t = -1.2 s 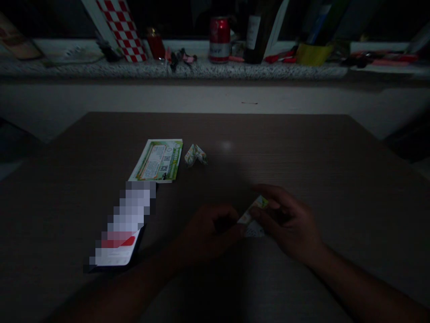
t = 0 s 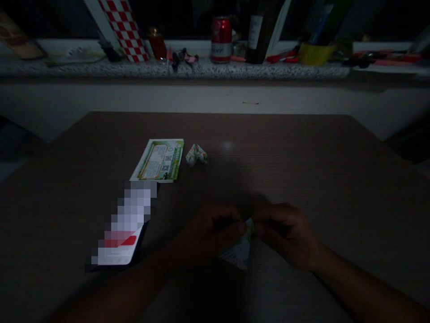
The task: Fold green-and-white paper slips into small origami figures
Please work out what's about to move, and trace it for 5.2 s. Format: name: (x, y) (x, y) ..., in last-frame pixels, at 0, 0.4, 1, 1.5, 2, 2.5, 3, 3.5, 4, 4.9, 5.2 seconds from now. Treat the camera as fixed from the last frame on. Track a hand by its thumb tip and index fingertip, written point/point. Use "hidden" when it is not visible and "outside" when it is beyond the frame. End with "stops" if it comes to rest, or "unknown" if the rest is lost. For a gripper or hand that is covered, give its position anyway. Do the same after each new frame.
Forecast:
green-and-white folded paper slip: (240, 246) (242, 245) (245, 246) (246, 251) (247, 251) (249, 254) (250, 252) (249, 246) (250, 250) (240, 220) (241, 215)
left hand: (248, 226)/(240, 238) (247, 228)/(239, 241) (249, 229)/(240, 245) (250, 231)/(240, 248) (250, 233)/(239, 249) (251, 238)/(239, 250) (251, 236)/(240, 248) (251, 232)/(241, 245) (251, 235)/(241, 249) (237, 204)/(244, 200) (241, 207)/(244, 198)
right hand: (252, 227)/(250, 234) (250, 226)/(253, 236) (253, 227)/(256, 237) (258, 236)/(257, 239) (259, 238)/(259, 240) (259, 233)/(263, 242) (258, 239)/(268, 242) (255, 239)/(264, 238) (258, 235)/(267, 240) (248, 210)/(240, 213) (239, 233)/(234, 203)

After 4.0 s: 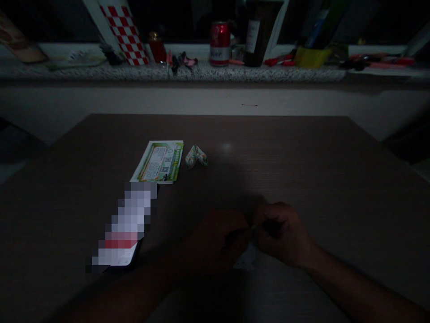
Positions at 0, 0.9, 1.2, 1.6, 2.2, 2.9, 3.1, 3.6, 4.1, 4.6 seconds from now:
green-and-white folded paper slip: (249, 250) (239, 221) (240, 216) (243, 212) (261, 220) (264, 219) (265, 226) (246, 209) (245, 207) (241, 218)
left hand: (249, 236)/(240, 249) (236, 204)/(243, 201) (240, 208)/(243, 199) (242, 217)/(248, 202) (254, 239)/(263, 215) (251, 222)/(259, 207) (252, 225)/(261, 212) (240, 217)/(241, 201) (240, 233)/(240, 187) (235, 234)/(242, 232)
right hand: (257, 236)/(266, 240) (246, 210)/(239, 213) (238, 233)/(233, 204) (250, 218)/(236, 204) (252, 218)/(242, 206) (251, 220)/(237, 198) (252, 223)/(237, 201) (256, 209)/(247, 191) (253, 223)/(244, 218) (249, 236)/(248, 234)

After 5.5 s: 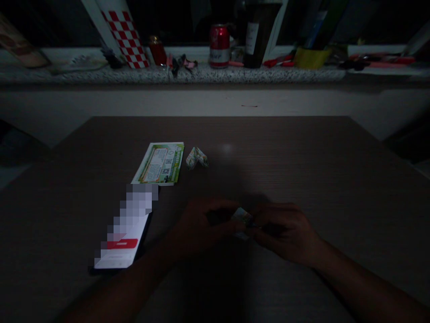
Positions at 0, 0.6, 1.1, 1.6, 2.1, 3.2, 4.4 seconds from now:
green-and-white folded paper slip: (243, 223) (244, 226) (244, 223) (244, 230) (244, 229) (242, 205) (242, 214)
left hand: (242, 226)/(244, 213) (242, 224)/(245, 225) (237, 218)/(239, 220) (237, 221)/(242, 223) (236, 218)/(238, 217) (237, 215)/(231, 216) (243, 224)/(233, 230)
right hand: (248, 232)/(252, 236) (249, 233)/(254, 239) (249, 226)/(248, 214) (248, 226)/(247, 227) (252, 222)/(253, 226) (246, 217)/(249, 221) (245, 224)/(249, 232)

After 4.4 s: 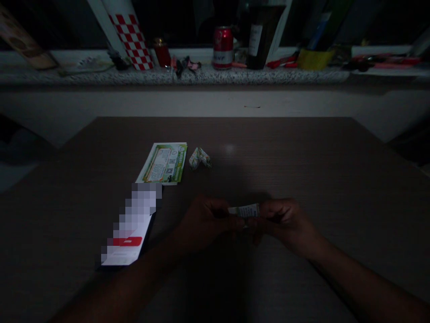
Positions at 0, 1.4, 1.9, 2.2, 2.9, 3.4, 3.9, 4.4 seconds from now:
green-and-white folded paper slip: (245, 214) (247, 224) (246, 207) (245, 199) (247, 208) (245, 208) (246, 216) (247, 224)
left hand: (246, 223)/(237, 230) (244, 214)/(248, 216) (244, 214)/(247, 210) (244, 212)/(231, 193) (246, 218)/(243, 219) (248, 219)/(250, 216) (246, 220)/(247, 224) (245, 215)/(246, 225)
right hand: (248, 223)/(252, 232) (252, 215)/(252, 216) (253, 214)/(251, 209) (253, 211)/(257, 190) (250, 216)/(254, 226) (249, 216)/(253, 224) (250, 217)/(255, 222) (253, 216)/(253, 220)

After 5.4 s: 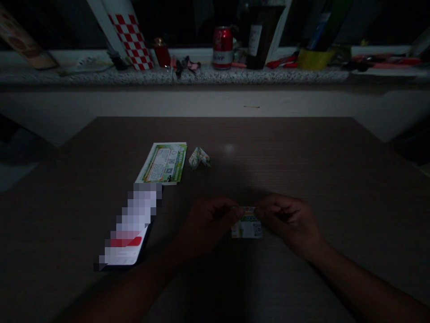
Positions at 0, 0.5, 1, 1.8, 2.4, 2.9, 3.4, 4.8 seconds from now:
left hand: (242, 211)/(242, 220) (243, 213)/(245, 217) (241, 217)/(242, 217) (241, 220)/(242, 217) (241, 224)/(245, 221) (244, 233)/(249, 233) (244, 233)/(247, 233) (242, 226)/(245, 228)
right hand: (255, 212)/(252, 215) (253, 213)/(257, 220) (255, 216)/(256, 218) (259, 220)/(260, 222) (258, 224)/(260, 227) (254, 235)/(251, 238) (256, 237)/(254, 241) (261, 222)/(260, 223)

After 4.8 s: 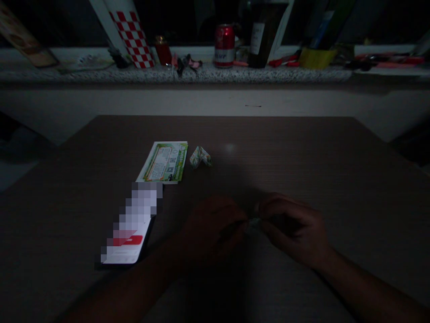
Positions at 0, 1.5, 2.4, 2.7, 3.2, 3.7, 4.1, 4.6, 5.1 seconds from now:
green-and-white folded paper slip: (253, 224) (259, 217) (250, 225) (251, 227) (252, 229) (253, 230) (267, 218) (252, 218) (248, 220)
left hand: (243, 225)/(246, 227) (239, 221)/(244, 216) (242, 227)/(243, 227) (244, 231)/(245, 228) (245, 239)/(247, 237) (238, 233)/(238, 232) (237, 221)/(237, 223) (240, 212)/(244, 220) (242, 211)/(246, 200)
right hand: (262, 222)/(262, 223) (274, 213)/(275, 213) (254, 226)/(255, 229) (254, 230)/(255, 233) (255, 238)/(256, 250) (264, 228)/(262, 235) (274, 209)/(273, 214) (258, 217)/(259, 215) (263, 213)/(257, 204)

